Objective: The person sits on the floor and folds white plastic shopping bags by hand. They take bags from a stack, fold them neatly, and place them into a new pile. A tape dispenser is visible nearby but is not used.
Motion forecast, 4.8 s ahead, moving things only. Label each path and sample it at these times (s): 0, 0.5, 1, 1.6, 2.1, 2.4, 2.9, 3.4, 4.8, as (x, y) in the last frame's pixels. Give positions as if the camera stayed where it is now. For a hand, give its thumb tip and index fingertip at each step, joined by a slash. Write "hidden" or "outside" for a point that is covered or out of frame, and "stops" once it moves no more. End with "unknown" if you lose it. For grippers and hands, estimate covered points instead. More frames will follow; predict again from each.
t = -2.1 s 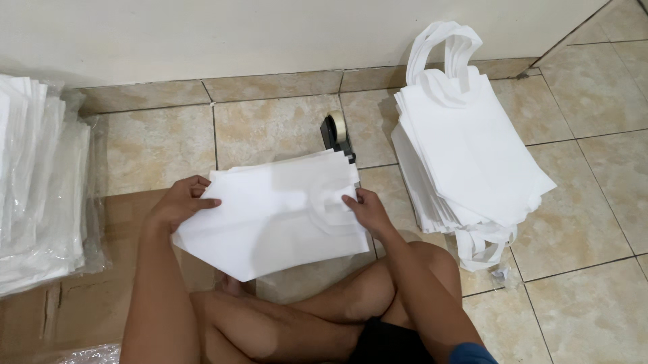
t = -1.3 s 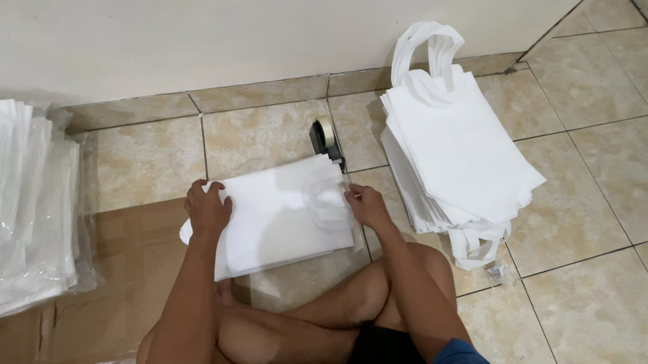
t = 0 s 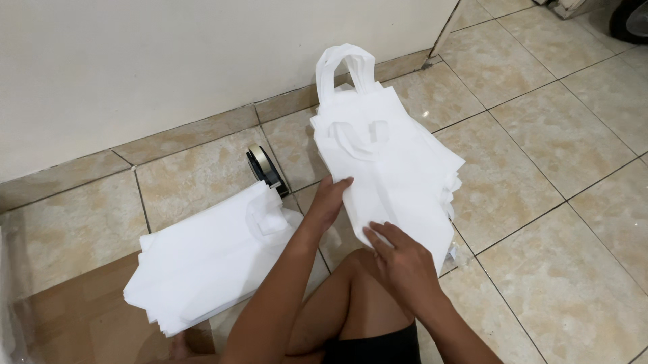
white tote bag: (390, 187) (291, 241) (162, 268) (190, 267) (185, 264) (186, 261) (216, 231) stops
white tote bag: hidden (387, 156) (387, 156) (387, 156) (387, 156) (387, 156) (387, 156) (384, 151) (291, 239)
left hand: (352, 181)/(358, 176) (274, 222)/(292, 226) (97, 264)/(110, 228) (150, 265)/(142, 257) (161, 264)/(153, 253) (187, 248)/(182, 237) (335, 219)/(329, 209) (354, 187)/(345, 185) (219, 261)/(241, 253)
right hand: (376, 254)/(367, 234) (474, 172)/(456, 129) (291, 183)/(291, 177) (269, 225)/(282, 228) (265, 227)/(283, 221) (331, 207)/(340, 193) (358, 216)/(362, 187) (371, 198)/(372, 192) (380, 177)/(367, 183)

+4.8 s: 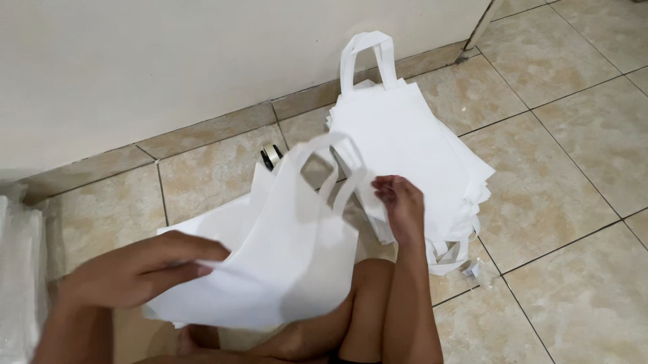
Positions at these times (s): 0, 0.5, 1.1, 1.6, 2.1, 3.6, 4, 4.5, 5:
white tote bag: (278, 258) (176, 340) (179, 282) (203, 255) (201, 255) (167, 268) stops
white tote bag: (410, 152) (410, 152) (410, 152) (410, 152) (410, 152) (369, 177) (259, 206) (214, 288) (192, 353)
left hand: (208, 273)/(233, 264) (98, 335)/(140, 292) (148, 250)/(150, 232) (176, 253)/(171, 242) (176, 251)/(170, 239) (339, 159)/(330, 157) (236, 229)/(239, 230) (111, 306)/(125, 304) (108, 363)/outside
right hand: (395, 185)/(381, 190) (301, 235)/(275, 232) (274, 225)/(276, 208) (291, 227)/(281, 206) (282, 233)/(282, 224) (354, 230)/(344, 209) (390, 192)/(383, 188) (338, 194)/(325, 190) (308, 196)/(284, 204)

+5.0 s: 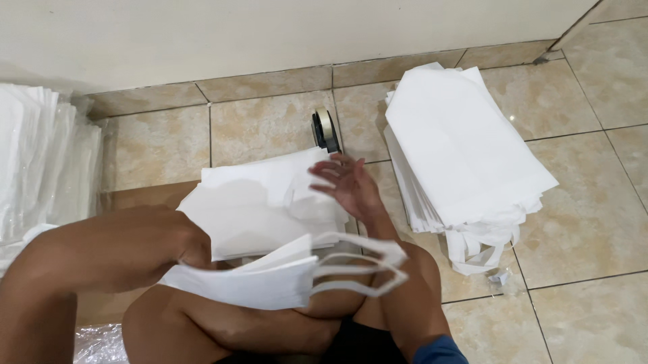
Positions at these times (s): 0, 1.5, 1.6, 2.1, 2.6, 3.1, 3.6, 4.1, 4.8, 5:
white tote bag: (248, 281) (201, 207) (200, 210) hidden hidden hidden hidden hidden hidden hidden
stack of white tote bags: hidden (287, 222) (284, 218) (229, 210) (231, 210) (221, 210) (223, 211) (228, 210) (216, 212) (216, 209)
left hand: (173, 271)/(177, 285) (256, 175)/(244, 166) (258, 174)/(248, 166) (309, 197)/(289, 170) (232, 174)/(217, 151) (256, 175)/(237, 156) (302, 195)/(281, 168) (231, 176)/(215, 149) (291, 189)/(273, 169) (243, 179)/(230, 154)
right hand: (362, 165)/(336, 168) (328, 220)/(325, 205) (330, 209)/(328, 198) (305, 225)/(307, 215) (308, 240)/(305, 199) (341, 191)/(338, 181) (298, 225)/(303, 197) (327, 227)/(325, 197) (293, 221)/(293, 201) (327, 197)/(324, 188)

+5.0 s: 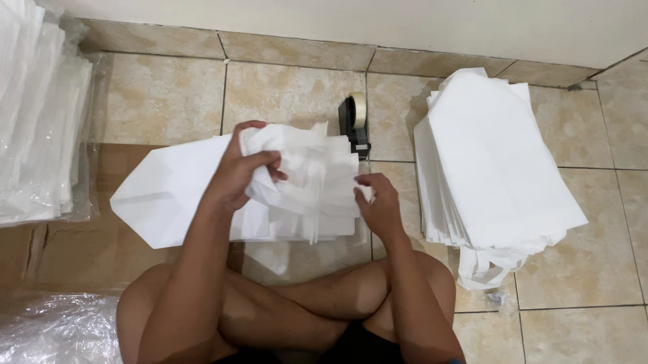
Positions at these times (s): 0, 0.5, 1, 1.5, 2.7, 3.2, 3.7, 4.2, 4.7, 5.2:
stack of white tote bags: (238, 190) (223, 189) (232, 190) (235, 189) (227, 188) (222, 190) (240, 186) (267, 195) (276, 196) (285, 193)
left hand: (278, 163)/(265, 132) (275, 166)/(259, 133) (322, 188)/(301, 156) (251, 173)/(244, 130) (280, 178)/(271, 141) (284, 174)/(272, 140) (365, 179)/(356, 163) (286, 175)/(279, 149) (258, 164)/(243, 141) (221, 174)/(205, 163)
right hand: (357, 195)/(355, 185) (357, 199)/(358, 189) (301, 227)/(311, 206) (343, 215)/(341, 194) (285, 247)/(307, 196) (355, 205)/(356, 177) (327, 209)/(355, 168) (374, 189)/(371, 188) (383, 184)/(388, 189) (367, 187)/(384, 188)

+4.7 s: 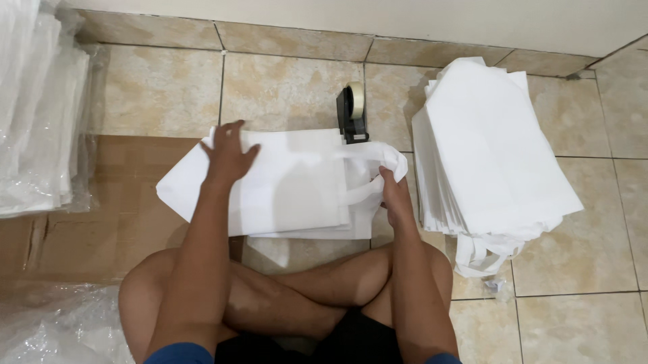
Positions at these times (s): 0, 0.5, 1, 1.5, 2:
left hand: (257, 152)/(242, 129) (220, 163)/(204, 153) (218, 172)/(209, 152) (224, 166)/(213, 147) (294, 160)/(299, 137)
right hand: (381, 170)/(386, 177) (365, 173)/(383, 175) (362, 180)/(377, 179) (373, 179)/(372, 183) (341, 225)/(371, 209)

